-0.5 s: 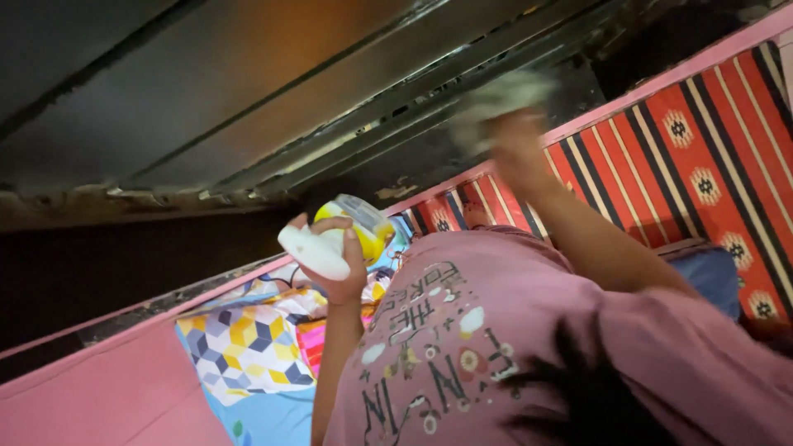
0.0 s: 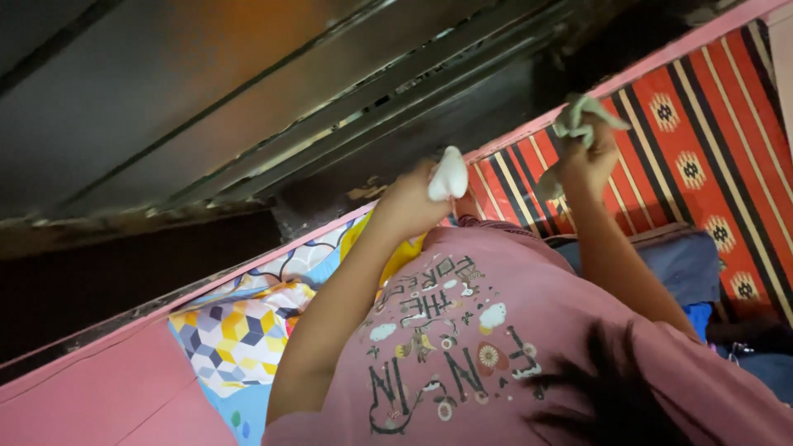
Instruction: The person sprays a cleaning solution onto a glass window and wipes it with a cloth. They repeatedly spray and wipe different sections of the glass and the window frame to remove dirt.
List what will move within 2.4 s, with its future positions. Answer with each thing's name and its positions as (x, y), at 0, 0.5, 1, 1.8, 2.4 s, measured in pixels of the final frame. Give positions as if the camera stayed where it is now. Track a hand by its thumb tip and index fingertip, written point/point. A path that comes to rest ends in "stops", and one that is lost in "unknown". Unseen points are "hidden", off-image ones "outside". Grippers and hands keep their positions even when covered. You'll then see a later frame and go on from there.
yellow spray bottle with white nozzle: (415, 217) (481, 192) (513, 187) (494, 185) (469, 190)
pale green cloth: (577, 129) (610, 152) (598, 150) (553, 164) (529, 177)
left hand: (453, 205)/(441, 177) (524, 193)/(507, 163) (556, 190)/(544, 160) (536, 193)/(529, 158) (498, 193)/(522, 149)
right hand: (572, 136)/(571, 118) (607, 168)/(601, 150) (597, 160)/(592, 143) (544, 152)/(540, 156) (530, 170)/(524, 163)

